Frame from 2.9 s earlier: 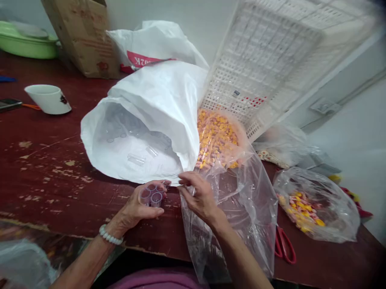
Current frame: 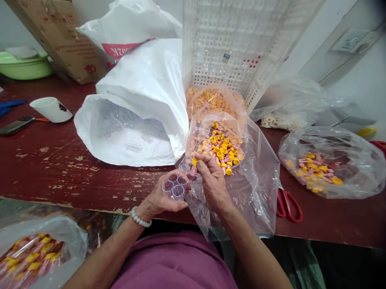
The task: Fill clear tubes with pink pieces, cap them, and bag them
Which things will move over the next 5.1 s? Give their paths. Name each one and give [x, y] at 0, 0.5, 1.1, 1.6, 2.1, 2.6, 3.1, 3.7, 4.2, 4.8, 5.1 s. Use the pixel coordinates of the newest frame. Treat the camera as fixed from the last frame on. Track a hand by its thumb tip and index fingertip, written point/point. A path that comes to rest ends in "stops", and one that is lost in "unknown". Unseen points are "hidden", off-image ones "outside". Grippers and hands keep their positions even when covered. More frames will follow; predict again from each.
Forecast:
bunch of clear tubes: [175, 186] [176, 188] [176, 186] [184, 190] [177, 190] [179, 186] [181, 186] [175, 187] [185, 188] [181, 191] [171, 182]
pink piece with yellow cap: [194, 166] [187, 181] [183, 171] [188, 175] [188, 179] [184, 172] [185, 174] hidden hidden hidden hidden
pink piece with yellow cap: hidden hidden [216, 175] [194, 180] [181, 180] [186, 180] [187, 180] hidden hidden hidden hidden
pink piece with yellow cap: hidden hidden hidden hidden hidden [228, 161] [188, 189] [177, 180] hidden hidden hidden
pink piece with yellow cap: hidden hidden hidden hidden hidden hidden hidden hidden [189, 182] [177, 184] [169, 174]
left hand: [187, 206]/[186, 185] [181, 209]/[183, 185] [185, 203]/[184, 182] [190, 205]/[192, 185] [182, 208]/[188, 184] [187, 203]/[187, 185] [188, 203]/[188, 184] [183, 197]/[182, 180] [187, 201]/[189, 183] [188, 202]/[185, 189] [180, 199]/[176, 185]
right hand: [199, 161]/[196, 157] [182, 204]/[183, 181] [216, 178]/[210, 173] [197, 187]/[198, 178] [196, 189]/[196, 171] [223, 162]/[223, 157] [185, 206]/[193, 179] [217, 172]/[220, 166] [196, 185]/[188, 174] [176, 200]/[177, 186] [216, 168]/[212, 165]

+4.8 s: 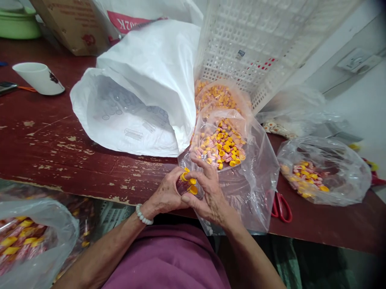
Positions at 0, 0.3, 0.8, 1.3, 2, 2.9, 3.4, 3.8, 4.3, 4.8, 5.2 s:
bunch of clear tubes: [186, 184] [177, 174] [183, 177] [182, 180] [171, 181] [86, 212] outside hidden hidden hidden hidden
pink piece with yellow cap: [185, 177] [175, 166] hidden hidden hidden hidden hidden hidden hidden hidden hidden
pink piece with yellow cap: hidden hidden [203, 173] [181, 176] hidden hidden hidden hidden hidden hidden hidden
left hand: [192, 195]/[191, 183] [186, 192]/[182, 178] [186, 191]/[186, 176] [187, 197]/[189, 177] [180, 192]/[182, 180] [94, 219]/[106, 203] outside unknown
right hand: [184, 193]/[185, 178] [220, 165]/[216, 161] [205, 176]/[199, 169] [177, 205]/[184, 177] [165, 206]/[180, 159] [89, 230]/[77, 196] [100, 229]/[93, 210] [104, 231]/[93, 217] [139, 175]/[128, 168] [170, 139]/[166, 135] [173, 136]/[168, 131]

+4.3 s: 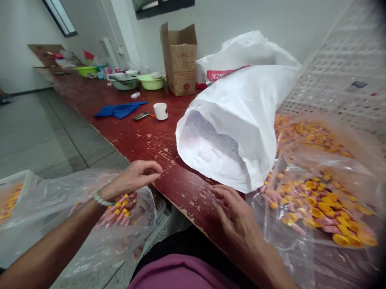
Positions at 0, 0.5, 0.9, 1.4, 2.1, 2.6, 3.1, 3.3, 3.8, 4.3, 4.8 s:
bunch of clear tubes: hidden hidden hidden hidden [226, 155] [234, 196] [245, 216] [254, 224] [260, 237] [257, 232] [262, 230]
pink piece with yellow cap: hidden hidden hidden hidden hidden hidden [333, 235] [307, 236] [289, 245] [271, 239] [270, 233]
left hand: [158, 176]/[162, 175] [202, 153]/[209, 154] [215, 149]/[221, 150] [223, 149]/[230, 147] [230, 165]/[232, 155] [246, 212]/[241, 200] [252, 231]/[252, 222] [269, 246]/[264, 232] [270, 267]/[275, 252] [267, 260]/[267, 242] [271, 255]/[270, 237]
right hand: [218, 202]/[210, 191] [240, 170]/[235, 164] [243, 167]/[238, 160] [291, 180]/[289, 174] [306, 223]/[304, 216] [299, 220]/[293, 212] [326, 233]/[321, 222] [309, 242]/[313, 234] [294, 253]/[295, 248] [260, 261]/[268, 240] [331, 230]/[325, 223]

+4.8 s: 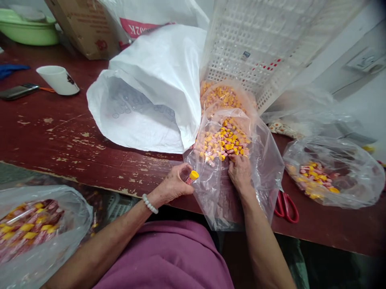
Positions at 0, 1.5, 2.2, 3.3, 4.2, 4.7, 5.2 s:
pink piece with yellow cap: [232, 157] [194, 171] hidden hidden hidden hidden hidden
pink piece with yellow cap: hidden [233, 156] [187, 175] hidden hidden hidden hidden
right hand: [232, 159]/[230, 156] [229, 158]/[228, 156] [181, 204]/[186, 180] unknown

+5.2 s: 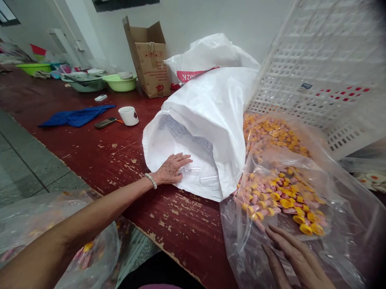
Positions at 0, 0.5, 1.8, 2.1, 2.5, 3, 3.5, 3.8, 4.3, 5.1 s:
bunch of clear tubes: hidden hidden [164, 150] [167, 151] [172, 155] [177, 158] [177, 157] [190, 163] [188, 168] [187, 188]
left hand: [179, 172]/[190, 162] [165, 163]/[172, 154] [168, 158]/[173, 150] [173, 158]/[173, 151] [178, 151]/[175, 149] [181, 167]/[182, 166] [176, 161]/[178, 159] [188, 168]/[194, 165] [195, 175]/[194, 164] [201, 200]/[197, 182]
right hand: [265, 247]/[263, 227] [209, 185]/[200, 176] [198, 161]/[197, 152] [192, 162]/[192, 151] [176, 155]/[180, 153] [182, 156]/[179, 148] [208, 152]/[209, 150] [211, 168]/[209, 162] [195, 169]/[200, 161] [305, 222]/[296, 213]

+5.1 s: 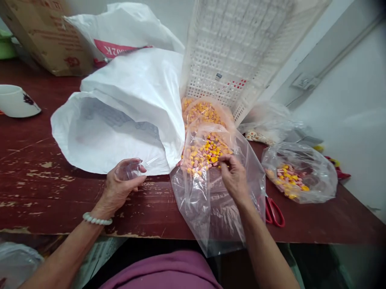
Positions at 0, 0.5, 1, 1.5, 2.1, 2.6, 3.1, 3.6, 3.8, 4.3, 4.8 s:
bunch of clear tubes: [130, 169] [157, 185] [170, 194] [173, 195] [175, 192] [179, 194] [170, 190] [179, 194] [182, 197] [174, 192] [168, 189]
pink piece with yellow cap: hidden hidden [201, 185] [181, 189] [181, 185] [188, 186] [177, 182] [186, 188] hidden hidden hidden
pink piece with yellow cap: hidden hidden hidden hidden [216, 167] [186, 193] [173, 189] [184, 196] hidden hidden hidden
pink piece with yellow cap: hidden hidden hidden hidden hidden hidden hidden [194, 181] [183, 194] [172, 187] [165, 184]
left hand: [148, 175]/[141, 162] [171, 193]/[167, 178] [176, 203]/[180, 188] [180, 207]/[183, 193] [184, 208]/[183, 191] [186, 210]/[189, 192] [176, 206]/[177, 189] [180, 205]/[187, 192] [180, 207]/[187, 198] [172, 209]/[177, 197] [171, 204]/[174, 191]
right hand: [217, 164]/[214, 161] [217, 170]/[215, 167] [196, 185]/[191, 183] [194, 197]/[181, 189] [213, 167]/[212, 164] [190, 197]/[188, 190] [216, 166]/[213, 164] [200, 184]/[194, 179] [192, 190]/[188, 176] [212, 180]/[202, 175] [208, 167]/[206, 164]

